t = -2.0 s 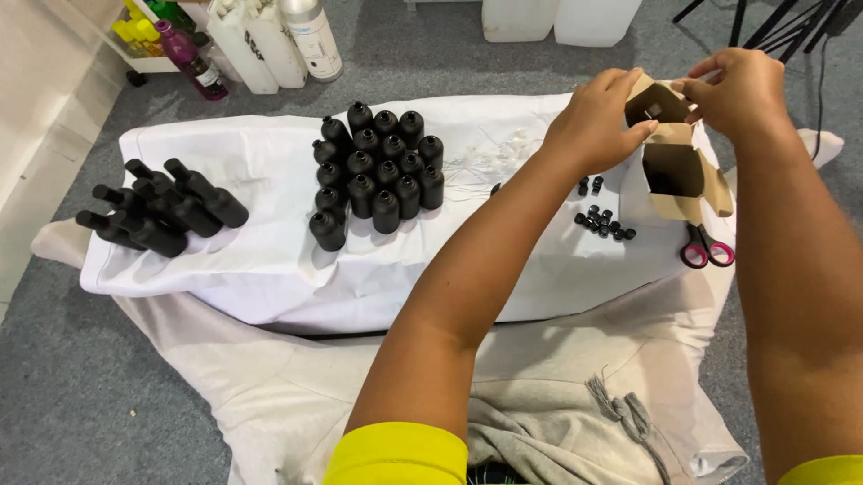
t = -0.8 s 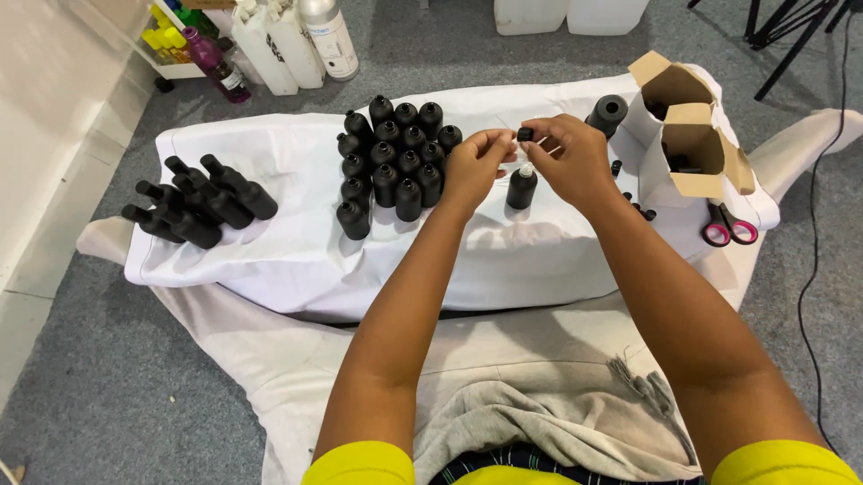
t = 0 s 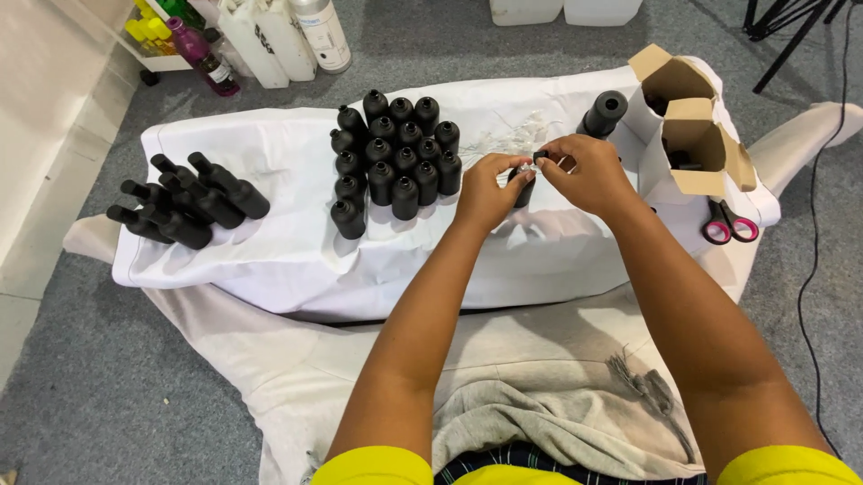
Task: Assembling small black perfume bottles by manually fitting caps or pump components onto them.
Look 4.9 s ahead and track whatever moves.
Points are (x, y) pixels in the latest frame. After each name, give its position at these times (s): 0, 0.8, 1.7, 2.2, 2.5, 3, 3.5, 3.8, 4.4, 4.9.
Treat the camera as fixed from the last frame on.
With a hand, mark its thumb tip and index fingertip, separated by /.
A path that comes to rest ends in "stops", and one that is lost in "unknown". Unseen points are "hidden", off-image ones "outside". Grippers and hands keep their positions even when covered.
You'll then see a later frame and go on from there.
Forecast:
small black collar ring: (541, 156) (531, 162) stops
right hand: (544, 162)/(544, 151) (538, 170)/(530, 152) (533, 171)/(527, 155) (539, 173)/(534, 163) (540, 171)/(544, 167) (536, 177)/(547, 178) (552, 160)/(543, 150) (530, 171)/(526, 154) (528, 169)/(529, 159) (570, 130)/(578, 86)

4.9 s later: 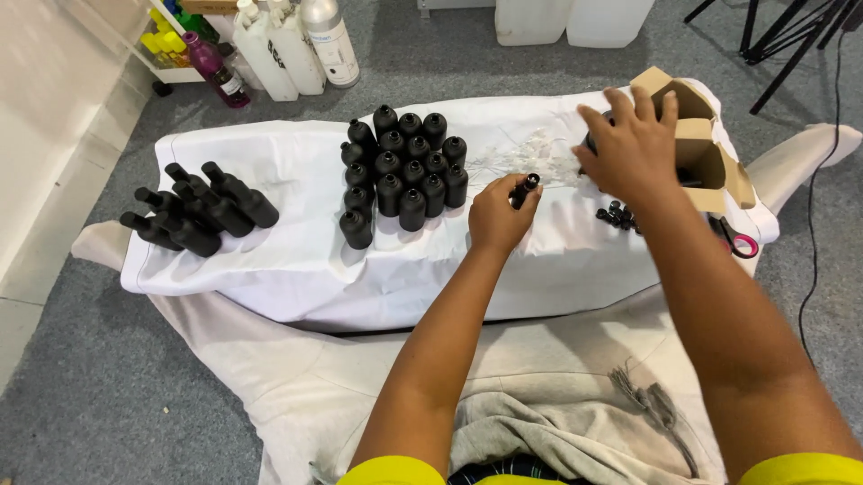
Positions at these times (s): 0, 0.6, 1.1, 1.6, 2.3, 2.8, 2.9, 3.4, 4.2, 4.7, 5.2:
small black perfume bottle: (519, 195) (517, 198) (514, 202) (514, 207) (532, 176) (531, 182) (532, 184) (534, 186) (538, 189) (539, 189) (526, 185)
black cylindrical capping tool: (597, 135) (595, 126) (544, 157) (539, 165) (551, 109) (543, 123) (546, 126) (552, 130) (555, 129) (557, 129) (539, 128)
left hand: (536, 190)/(530, 182) (532, 189)/(528, 181) (530, 193)/(527, 183) (533, 199)/(526, 182) (550, 182)/(539, 176) (549, 191)/(542, 186) (550, 194)/(545, 188) (551, 198)/(547, 192) (552, 199)/(546, 192) (553, 201)/(551, 191) (543, 195)/(539, 186)
right hand: (573, 149)/(580, 108) (603, 128)/(602, 100) (553, 144)/(557, 117) (537, 163)/(544, 130) (538, 82)/(553, 72) (526, 112)/(540, 96) (527, 115)/(542, 97) (536, 120)/(551, 103) (540, 103)/(558, 110) (550, 95)/(546, 80) (526, 90)/(530, 105)

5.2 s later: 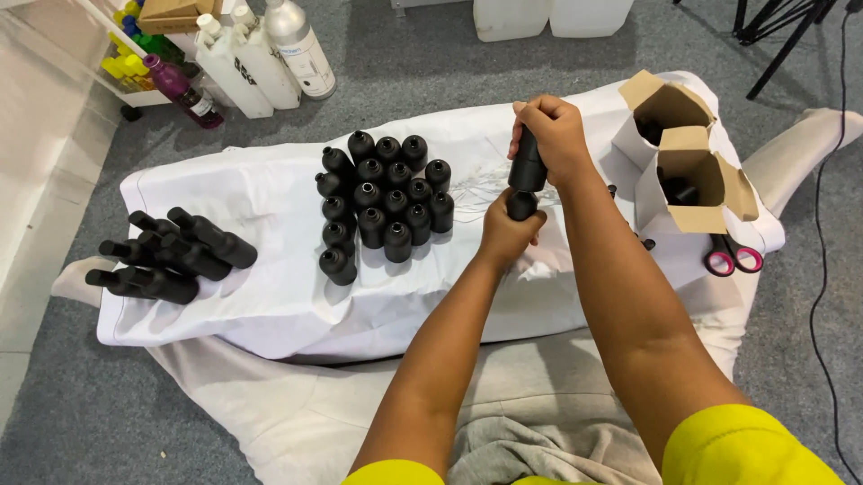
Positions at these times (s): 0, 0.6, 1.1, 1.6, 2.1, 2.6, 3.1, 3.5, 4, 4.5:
small black perfume bottle: (520, 206) (525, 208) (531, 209) (532, 204) (505, 194) (528, 161) (529, 174) (543, 166) (548, 177) (567, 191)
black cylindrical capping tool: (530, 155) (534, 159) (539, 163) (564, 152) (572, 193) (550, 213) (529, 230) (537, 206) (542, 219) (547, 222)
left hand: (539, 216)/(534, 206) (543, 219)/(536, 210) (545, 218)/(541, 204) (557, 208)/(529, 186) (508, 170)/(500, 179) (555, 134)/(539, 141) (568, 172)/(550, 166) (576, 204)/(553, 182) (566, 234)/(551, 211) (566, 241)/(551, 215)
right hand: (513, 106)/(519, 123) (519, 110)/(524, 127) (532, 108)/(538, 132) (580, 106)/(569, 113) (564, 203)/(569, 166) (534, 243)/(543, 194) (526, 241)/(518, 212) (507, 161)/(529, 165) (533, 177)/(541, 174) (559, 174)/(569, 186)

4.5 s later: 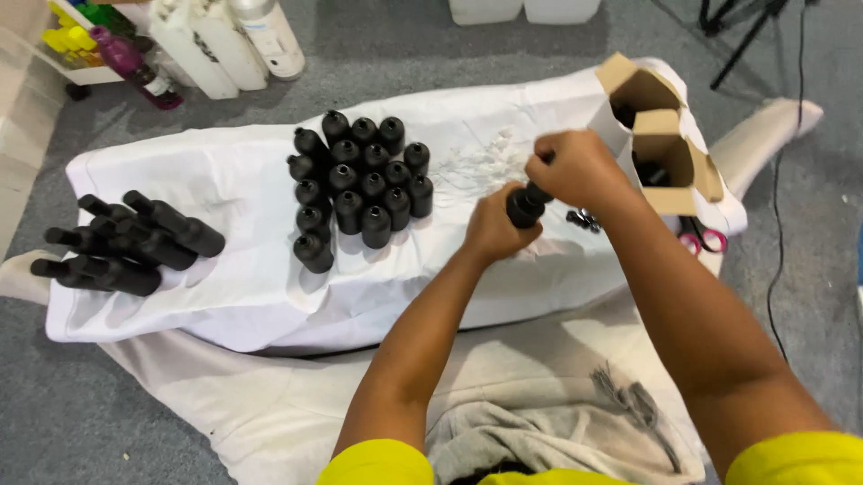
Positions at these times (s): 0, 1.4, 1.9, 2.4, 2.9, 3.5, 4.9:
small black perfume bottle: (542, 178) (527, 182) (507, 159) (504, 162) (507, 164) (508, 171) (511, 145)
black cylindrical capping tool: (523, 209) (516, 208) (505, 210) (500, 218) (500, 218) (504, 212) (516, 201)
left hand: (541, 228)/(527, 202) (531, 223)/(520, 203) (525, 214)/(514, 202) (521, 224)/(515, 210) (519, 223)/(511, 215) (525, 221)/(512, 212) (514, 172)/(516, 179)
right hand: (535, 161)/(544, 173) (535, 157)/(539, 175) (489, 107)/(478, 129) (482, 130)/(463, 114) (495, 111)/(495, 129) (510, 114)/(503, 128) (513, 229)/(535, 165)

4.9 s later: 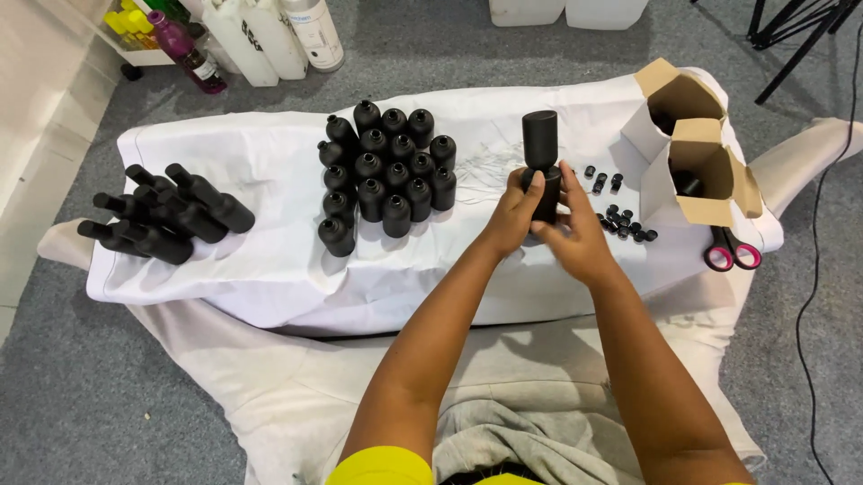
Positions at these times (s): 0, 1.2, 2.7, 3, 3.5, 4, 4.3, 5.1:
small black perfume bottle: (541, 140) (552, 198) (531, 208) (525, 207) (521, 204) (523, 208) (535, 203) (532, 189)
black cylindrical capping tool: (541, 198) (616, 137) (544, 145) (539, 141) (528, 139) (532, 144) (554, 142) (581, 116)
small black collar ring: hidden (564, 172) hidden hidden hidden hidden hidden (535, 159)
left hand: (541, 167)/(543, 176) (575, 209)/(558, 204) (544, 214)/(544, 211) (540, 213)/(544, 210) (539, 205)/(538, 200) (543, 208)/(541, 207) (551, 212)/(549, 204) (544, 181)/(550, 162)
right hand: (536, 226)/(563, 163) (654, 98)/(629, 111) (531, 102)/(532, 105) (526, 104)/(526, 101) (508, 114)/(517, 107) (518, 114)/(527, 109) (543, 104)/(552, 108) (592, 63)/(599, 77)

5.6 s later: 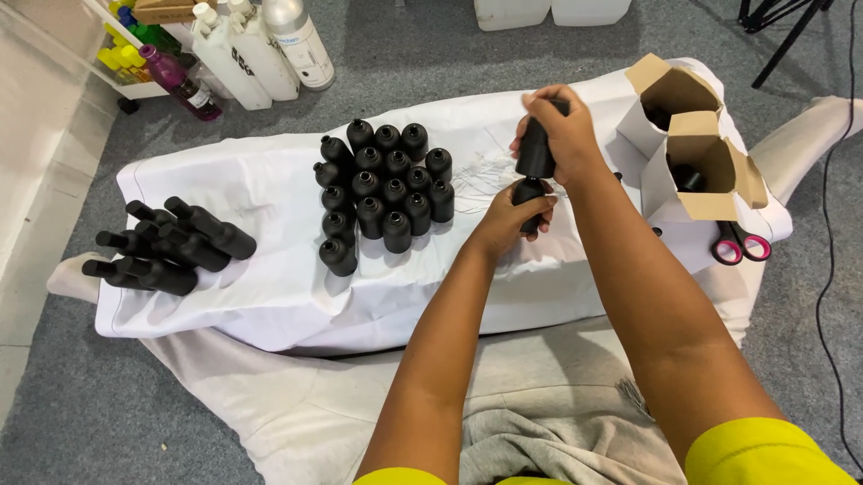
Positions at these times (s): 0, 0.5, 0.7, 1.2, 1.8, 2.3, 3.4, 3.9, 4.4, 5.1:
small black perfume bottle: (529, 205) (526, 209) (525, 207) (523, 204) (535, 206) (536, 191) (527, 176) (530, 182) (533, 177) (525, 189)
black cylindrical capping tool: (541, 139) (535, 149) (531, 148) (531, 151) (604, 108) (594, 112) (604, 123) stops
small black collar ring: (533, 181) hidden hidden hidden (540, 179) (546, 176) (534, 154) stops
left hand: (552, 201)/(548, 195) (549, 206)/(543, 200) (546, 205)/(541, 200) (548, 208)/(542, 204) (557, 207)/(554, 196) (563, 196)/(540, 169) (553, 183)/(516, 156) (554, 187)/(520, 162) (550, 183)/(521, 157) (495, 168)/(523, 161)
right hand: (524, 97)/(539, 102) (517, 118)/(526, 118) (515, 116)/(522, 116) (518, 118)/(526, 114) (622, 67)/(624, 54) (569, 114)/(594, 80) (551, 129)/(539, 134) (537, 150)/(527, 155) (534, 138)/(528, 147) (542, 153)/(535, 152)

